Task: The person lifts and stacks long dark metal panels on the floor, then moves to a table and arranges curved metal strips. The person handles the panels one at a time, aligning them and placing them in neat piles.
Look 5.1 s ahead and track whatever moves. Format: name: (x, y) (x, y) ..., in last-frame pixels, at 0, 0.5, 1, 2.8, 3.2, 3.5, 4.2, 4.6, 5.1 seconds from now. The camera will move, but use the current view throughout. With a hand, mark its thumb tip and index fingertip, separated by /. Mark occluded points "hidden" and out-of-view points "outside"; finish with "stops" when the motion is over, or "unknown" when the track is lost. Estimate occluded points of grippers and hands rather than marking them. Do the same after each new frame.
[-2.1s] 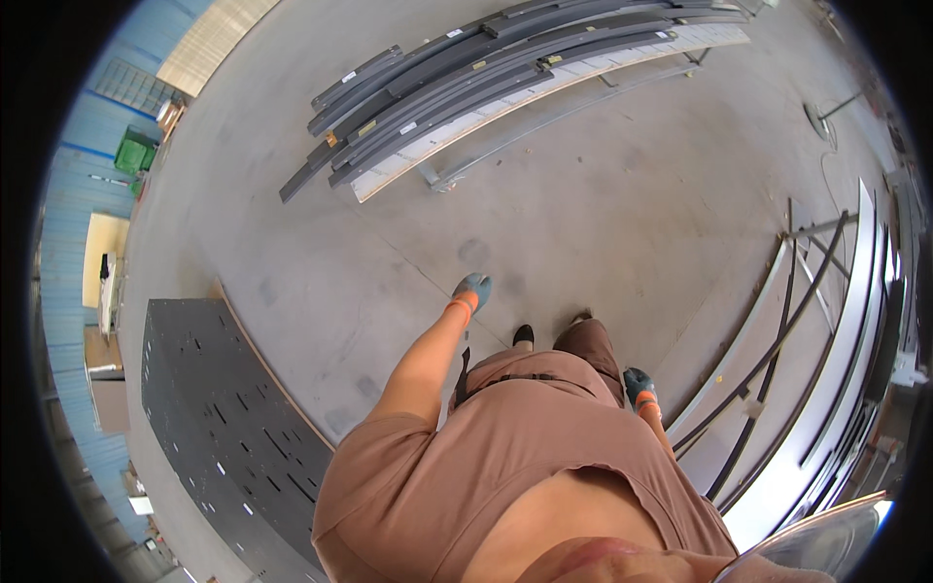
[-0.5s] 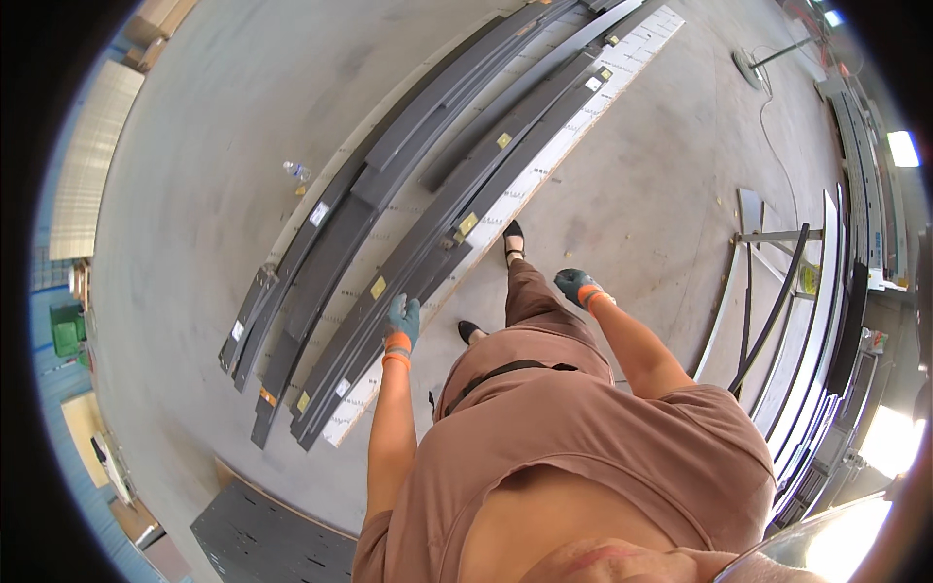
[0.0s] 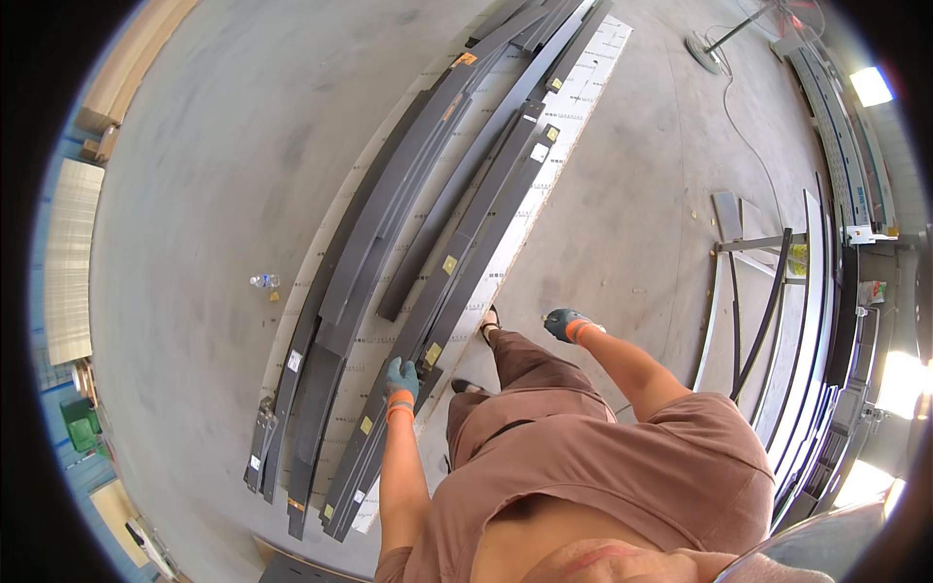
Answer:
dark strip with holes and white label: (469, 157) (468, 169) (492, 150) (719, 180) (744, 273) (750, 294) (794, 333) (797, 327) (809, 312)
left hand: (410, 362)/(397, 358) (415, 290)/(399, 276) (426, 278)/(412, 273) (722, 264)/(724, 212) (826, 239)/(821, 235) (786, 248)/(780, 254) (804, 309)/(800, 313) (805, 305)/(801, 309) (814, 296)/(808, 301)
right hand: (545, 323)/(547, 321) (552, 350)/(557, 347) (514, 328)/(517, 329) (772, 295)/(784, 261) (767, 351)/(788, 342) (770, 354)/(787, 348) (786, 376)/(799, 378) (795, 366)/(807, 366) (803, 354)/(816, 352)

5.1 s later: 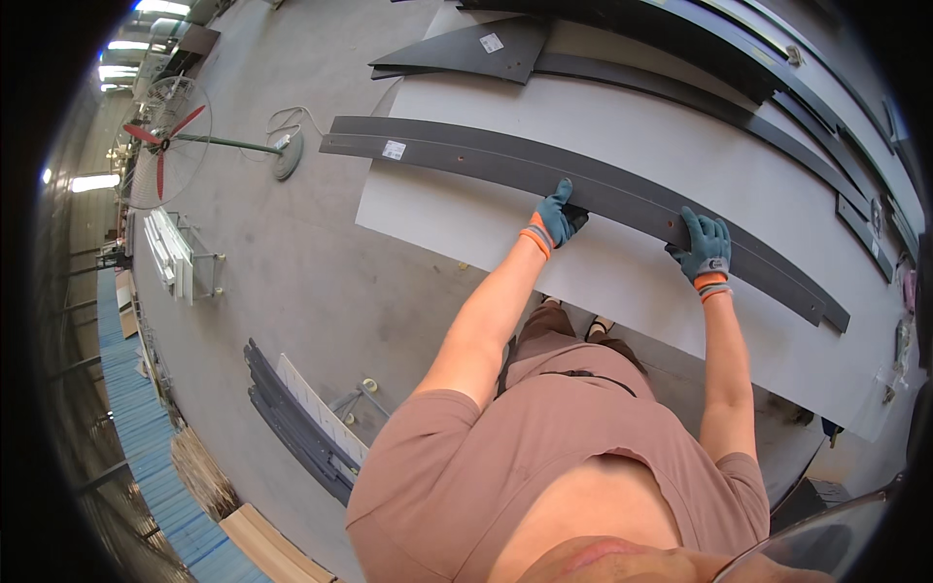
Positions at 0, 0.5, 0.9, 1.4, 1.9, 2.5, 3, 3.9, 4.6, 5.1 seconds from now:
dark strip with holes and white label: (598, 198) (590, 190) (613, 193) (626, 192) (605, 183) (600, 185) (593, 189) (711, 241) stops
dark triangular panel with label: (481, 52) (481, 52) (481, 52) (481, 52) (481, 52) (481, 52) (479, 51) (537, 60) (760, 188) (811, 288)
left hand: (567, 180)/(578, 188) (579, 177)/(587, 191) (576, 173)/(576, 197) (566, 168)/(567, 179) (580, 167)/(577, 194) (509, 89)/(513, 96) (508, 75)/(507, 78) (517, 112)/(529, 104) (675, 211)/(679, 201) (750, 227)/(746, 239)
right hand: (674, 250)/(686, 209) (681, 247)/(687, 204) (673, 235)/(687, 204) (671, 234)/(687, 205) (679, 236)/(692, 198) (681, 241)/(695, 201) (681, 244)/(698, 206) (670, 233)/(687, 200) (773, 285)/(764, 267) (776, 318)/(773, 301)

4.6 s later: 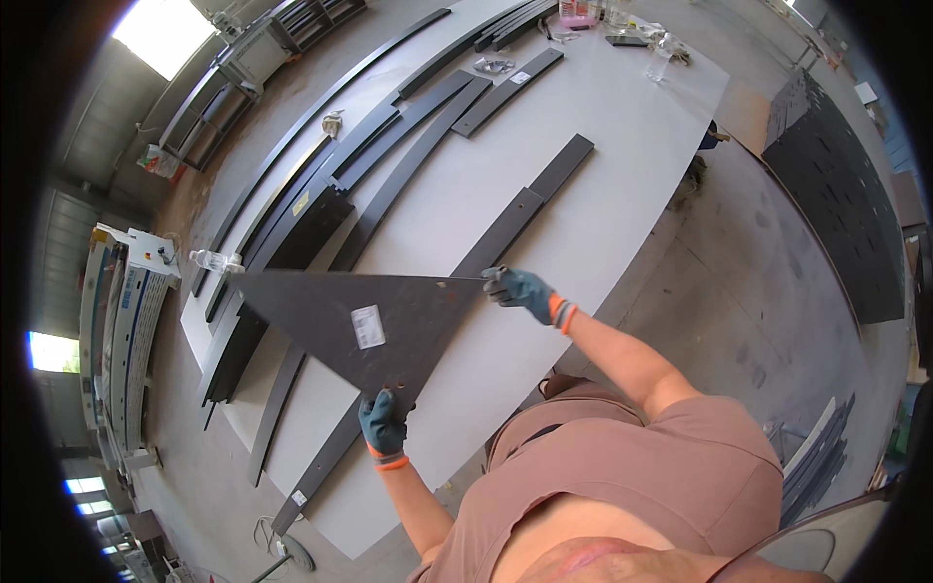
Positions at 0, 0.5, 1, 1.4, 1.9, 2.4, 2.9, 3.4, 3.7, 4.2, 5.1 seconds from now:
long plain dark strip: (372, 216) (372, 216) (372, 216) (372, 216) (372, 216) (372, 216) (377, 236) (383, 263) (386, 277) (384, 283) (449, 321)
dark triangular panel with label: (367, 321) (483, 256) (461, 143) (451, 122) (431, 120) (443, 118) (448, 126) (450, 119) (449, 123) (429, 123) (429, 123)
left hand: (384, 391)/(383, 375) (425, 305)/(439, 307) (439, 309)/(423, 311) (443, 314)/(430, 313) (445, 315)/(430, 313) (410, 294)/(384, 285) (371, 277)/(345, 268) (372, 313)/(350, 307) (377, 328)/(355, 323) (378, 324)/(355, 318) (442, 360)/(412, 346)
right hand: (495, 278)/(481, 278) (524, 286)/(511, 280) (484, 170)/(478, 167) (470, 135)/(468, 132) (444, 134)/(445, 132) (469, 129)/(464, 130) (476, 136)/(471, 135) (469, 124)/(468, 124) (463, 126)/(462, 127) (440, 174)/(432, 155) (542, 252)/(504, 221)

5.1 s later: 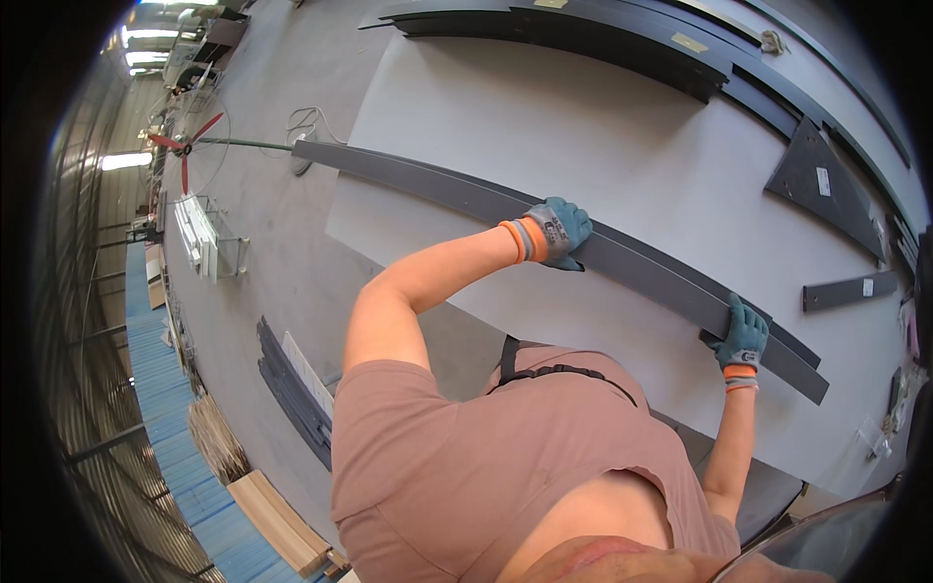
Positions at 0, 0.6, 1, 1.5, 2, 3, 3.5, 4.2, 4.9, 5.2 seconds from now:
dark strip with holes and white label: (613, 265) (613, 265) (613, 265) (613, 265) (613, 265) (613, 265) (603, 248) (576, 229) (584, 216) (582, 213)
long plain dark strip: (634, 240) (634, 240) (634, 240) (634, 240) (634, 240) (634, 240) (641, 254) (608, 235) (615, 224) (613, 222)
long plain dark strip: (620, 259) (612, 262) (648, 268) (641, 261) (656, 228) (667, 198) (611, 198) stops
left hand: (577, 267)/(579, 227) (563, 262)/(563, 226) (549, 246)/(559, 209) (545, 243)/(552, 208) (551, 206)/(561, 171) (587, 186)/(588, 156) (549, 198)/(537, 160) (505, 210)/(514, 180) (507, 204)/(519, 172) (502, 194)/(515, 163)
right hand: (709, 338)/(735, 294) (694, 328)/(719, 288) (685, 312)/(709, 277) (680, 311)/(706, 275) (698, 275)/(721, 239) (717, 237)/(739, 209) (675, 297)/(690, 245) (690, 296)/(704, 254) (693, 286)/(706, 246) (701, 280)/(711, 235)

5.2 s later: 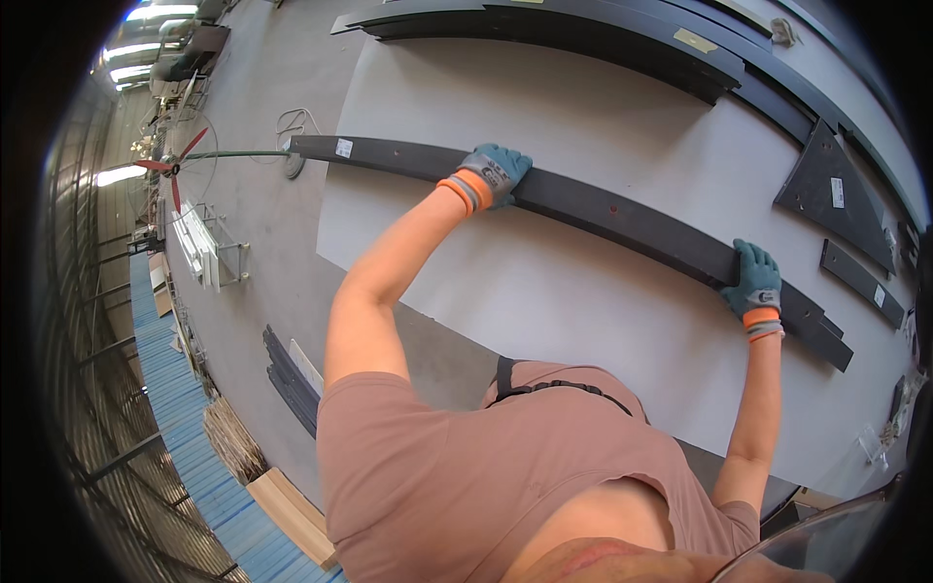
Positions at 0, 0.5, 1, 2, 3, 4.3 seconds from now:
dark strip with holes and white label: (595, 208) (618, 166) (604, 143) (606, 130) stops
long plain dark strip: (631, 222) (622, 222) (622, 222) (604, 195) (636, 200) (591, 174)
left hand: (510, 196)/(522, 160) (517, 146)/(529, 118) (544, 140)/(528, 102) (503, 181)/(510, 144) (506, 165)/(504, 143) (523, 160)/(529, 152)
right hand: (725, 287)/(737, 240) (718, 233)/(731, 191) (715, 223)/(734, 185) (685, 251)/(697, 206) (696, 226)/(699, 219) (702, 250)/(716, 209)

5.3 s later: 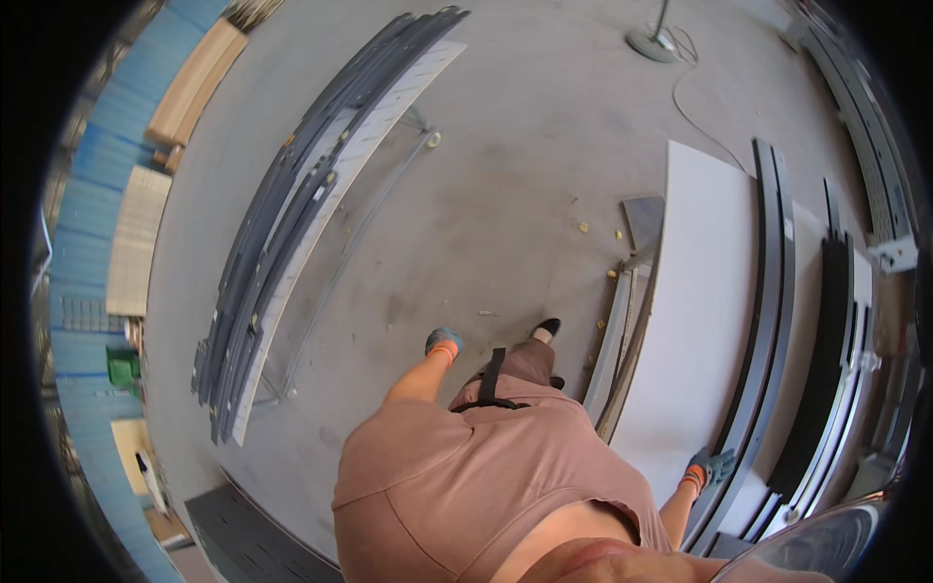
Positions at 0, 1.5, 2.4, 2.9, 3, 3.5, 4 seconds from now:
left hand: (456, 337)/(451, 337) (368, 274)/(373, 282) (277, 256)/(270, 258) (267, 239)/(266, 246) (263, 240)/(275, 248) (255, 240)/(272, 247) (260, 244)/(267, 245)
right hand: (709, 450)/(734, 449) (390, 153)/(396, 149) (309, 152)/(305, 147) (278, 197)/(264, 192) (282, 197)/(267, 192) (288, 199)/(265, 197) (283, 198)/(266, 199)

